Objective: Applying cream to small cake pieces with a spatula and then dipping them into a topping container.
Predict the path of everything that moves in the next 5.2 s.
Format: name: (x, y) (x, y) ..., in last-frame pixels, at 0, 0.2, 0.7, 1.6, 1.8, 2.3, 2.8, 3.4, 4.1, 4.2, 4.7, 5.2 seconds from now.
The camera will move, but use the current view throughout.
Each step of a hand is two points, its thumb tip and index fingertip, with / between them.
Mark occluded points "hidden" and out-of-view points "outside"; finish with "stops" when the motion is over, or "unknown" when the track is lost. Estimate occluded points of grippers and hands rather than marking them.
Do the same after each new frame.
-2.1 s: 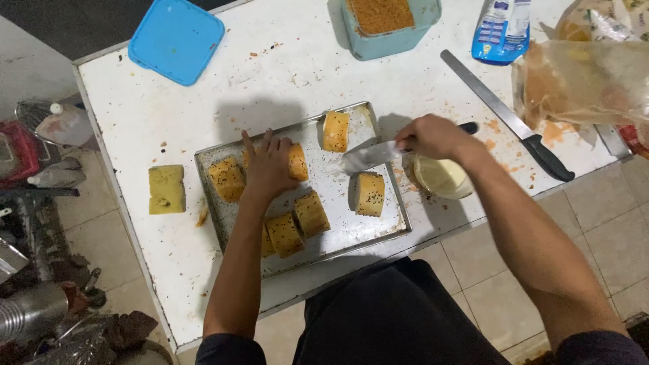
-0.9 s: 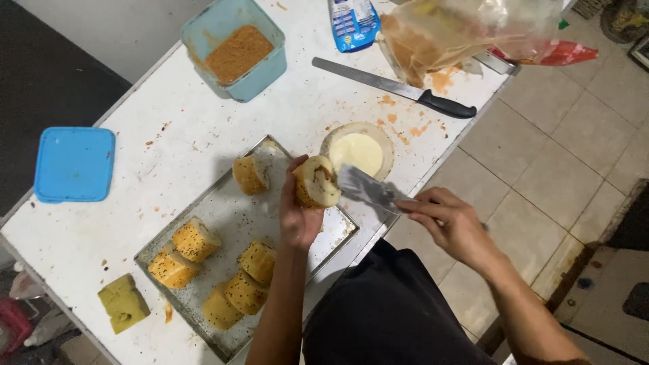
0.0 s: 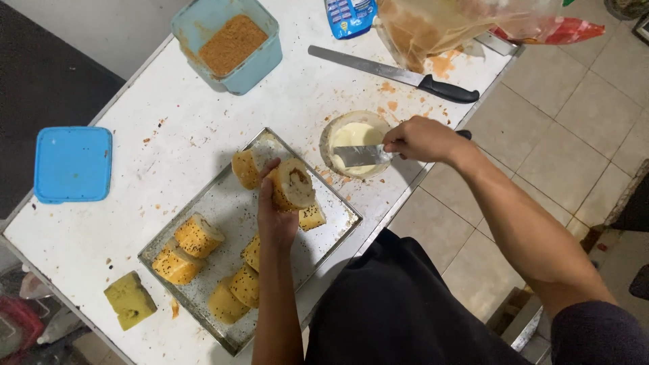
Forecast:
metal spatula with black handle: (385, 153) (381, 146) (399, 181) (380, 180) (385, 168) (368, 200) (360, 141) (383, 152) (390, 187) (387, 184) (386, 172) (378, 183)
seeded roll cake piece: (292, 186) (290, 180) (318, 168) (323, 168) (325, 172) (305, 167) (323, 175) (299, 192) (310, 169) (321, 174) (320, 175) (314, 170)
left hand: (264, 181)/(274, 161) (279, 186)/(272, 165) (286, 152)/(306, 139) (296, 155)/(314, 138) (294, 156)/(312, 138) (274, 166)/(282, 143) (324, 182)/(294, 165) (314, 201)/(288, 174) (279, 161)/(291, 147) (294, 159)/(309, 147) (290, 167)/(303, 152) (286, 162)/(293, 149)
right hand: (385, 148)/(388, 154) (394, 140)/(391, 148) (415, 198)/(403, 190) (397, 203)/(385, 195) (397, 188)/(390, 179) (381, 218)/(372, 207) (371, 163)/(362, 145) (383, 151)/(383, 150) (411, 200)/(395, 194) (407, 199)/(393, 191) (400, 191)/(390, 181) (391, 204)/(383, 196)

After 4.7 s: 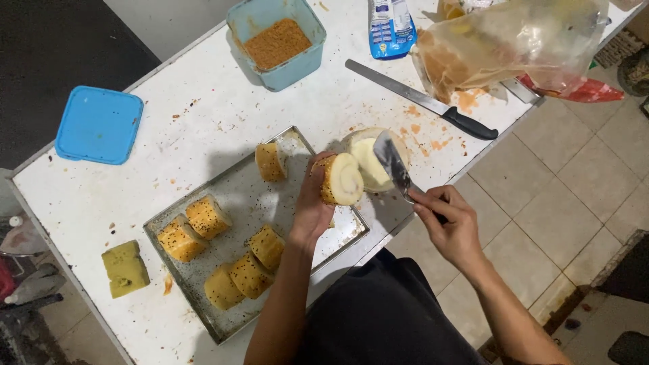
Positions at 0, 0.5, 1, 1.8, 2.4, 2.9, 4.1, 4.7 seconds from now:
metal spatula with black handle: (406, 186) (397, 193) (386, 203) (396, 185) (414, 193) (426, 201) (416, 170) (413, 189)
seeded roll cake piece: (340, 178) (334, 173) (327, 171) (250, 185) (238, 192) stops
seeded roll cake piece: (208, 217) (208, 217) (208, 217) (208, 217) (208, 217) (208, 217) (169, 220) (320, 176)
seeded roll cake piece: (271, 161) (271, 161) (271, 161) (271, 161) (272, 161) (276, 167) (285, 161) (285, 161)
left hand: (316, 164)/(328, 153) (311, 159)/(319, 148) (300, 158)/(310, 144) (245, 179)/(223, 175) (281, 183)/(271, 140) (289, 161)/(261, 132) (165, 223)/(142, 206) (292, 163)/(304, 149)
right hand: (416, 205)/(408, 195) (406, 216)/(400, 207) (396, 220)/(390, 211) (414, 212)/(412, 194) (428, 205)/(418, 196) (428, 220)/(429, 208) (433, 181)/(434, 184) (441, 206)/(429, 194)

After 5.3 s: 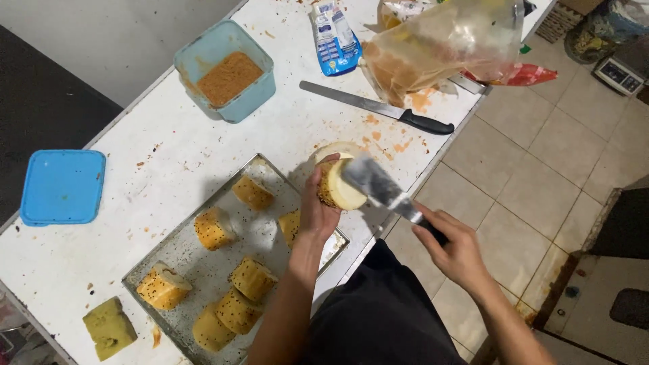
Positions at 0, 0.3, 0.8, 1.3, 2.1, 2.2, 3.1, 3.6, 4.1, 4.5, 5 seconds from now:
metal spatula with black handle: (398, 201) (371, 199) (388, 191) (371, 206) (365, 169) (371, 176) (373, 180) (388, 205) (378, 199) (381, 217) (364, 206)
seeded roll cake piece: (341, 185) (330, 180) (328, 179) (326, 191) (326, 219) (308, 216) (279, 198) (318, 185) (334, 187) (323, 184) (326, 200)
left hand: (317, 167)/(335, 156) (308, 166)/(320, 150) (298, 167)/(312, 152) (305, 170)/(322, 165) (327, 226)/(311, 191) (318, 231)/(295, 193) (273, 201)/(260, 181) (297, 175)/(315, 163) (321, 182)/(327, 159) (310, 180)/(316, 159) (312, 199)/(317, 174)
right hand: (413, 229)/(414, 206) (398, 228)/(387, 213) (405, 215)/(403, 198) (385, 227)/(383, 209) (388, 194)/(382, 183) (401, 192)/(396, 187) (390, 183)/(387, 188) (411, 218)/(401, 208) (402, 221)/(394, 208) (401, 235)/(396, 226) (383, 219)/(379, 210)

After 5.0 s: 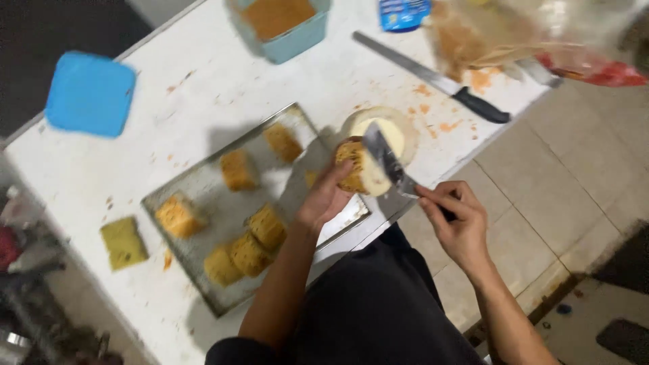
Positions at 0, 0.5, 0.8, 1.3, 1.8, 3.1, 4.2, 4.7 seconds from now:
metal spatula with black handle: (403, 181) (402, 171) (415, 169) (417, 170) (416, 172) (453, 131) (419, 127) (458, 118)
seeded roll cake piece: (360, 167) (189, 182) (193, 179) (210, 188) (206, 193) stops
seeded roll cake piece: (180, 216) (180, 216) (180, 216) (180, 216) (191, 225) (138, 241) (334, 205) (369, 159)
left hand: (350, 162)/(359, 138) (193, 177)/(175, 165) (192, 178)/(177, 159) (202, 187)/(195, 175) (213, 207)/(188, 172) (143, 236)/(120, 234) (331, 207)/(318, 191) (347, 153)/(364, 139)
right hand: (419, 199)/(418, 188) (419, 189)/(418, 177) (431, 189)/(433, 177) (433, 188)/(434, 177) (431, 185)/(433, 175) (483, 147)/(480, 134) (435, 127)/(427, 121) (483, 140)/(477, 123)

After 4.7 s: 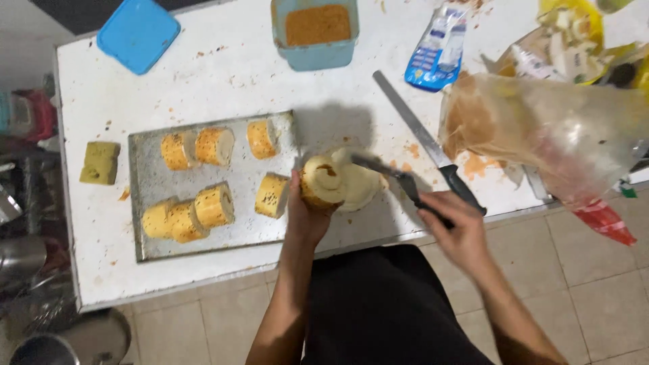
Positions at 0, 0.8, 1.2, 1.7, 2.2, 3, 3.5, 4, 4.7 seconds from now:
metal spatula with black handle: (404, 181) (379, 187) (368, 197) (386, 184) (373, 159) (370, 184) (371, 194) (391, 179) (347, 207)
seeded roll cake piece: (322, 182) (329, 178) (310, 172) (329, 185) (337, 194) (281, 210) (292, 197) (343, 177) (297, 170)
left hand: (289, 166)/(320, 161) (305, 157)/(328, 145) (286, 157)/(304, 142) (305, 164)/(330, 160) (351, 191)/(323, 177) (300, 231)/(267, 191) (283, 198)/(286, 174) (332, 175)/(339, 149) (292, 178)/(288, 145)
right hand: (418, 213)/(416, 194) (394, 215)/(385, 201) (390, 219)/(385, 204) (402, 204)/(400, 187) (395, 183)/(378, 176) (381, 188)/(377, 186) (406, 199)/(388, 186) (412, 199)/(403, 187) (371, 225)/(362, 213)

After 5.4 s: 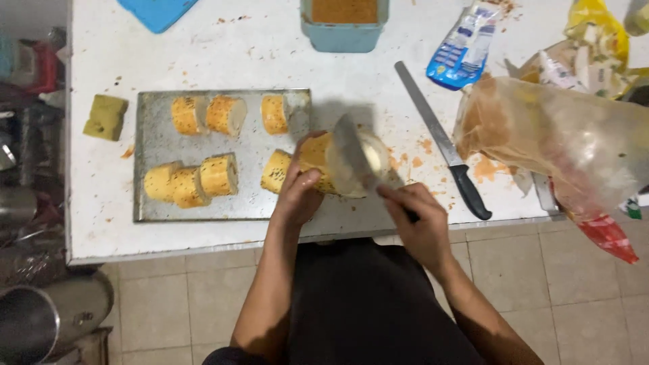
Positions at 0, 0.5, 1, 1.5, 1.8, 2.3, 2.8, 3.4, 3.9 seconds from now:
metal spatula with black handle: (369, 179) (404, 175) (256, 168) (261, 175) (327, 149) (363, 155) (388, 173) (388, 162) (379, 171)
seeded roll cake piece: (327, 163) (230, 134) (157, 212) (214, 223) (258, 163) (253, 144) (252, 152) stops
seeded roll cake piece: (218, 174) (218, 174) (218, 174) (218, 174) (218, 174) (218, 174) (222, 181) (210, 198) (273, 184)
seeded roll cake piece: (276, 171) (276, 171) (271, 172) (288, 179) stops
left hand: (318, 167)/(321, 131) (226, 132)/(212, 113) (146, 214)/(119, 202) (211, 227)/(191, 206) (261, 160)/(237, 139) (245, 150)/(239, 128) (226, 205)/(219, 162) (229, 214)/(194, 180) (234, 176)/(265, 162)
right hand: (388, 198)/(381, 186) (413, 200)/(418, 179) (257, 197)/(274, 134) (272, 207)/(277, 139) (319, 188)/(349, 122) (352, 196)/(386, 136) (395, 197)/(407, 169) (403, 169)/(413, 159) (399, 186)/(394, 169)

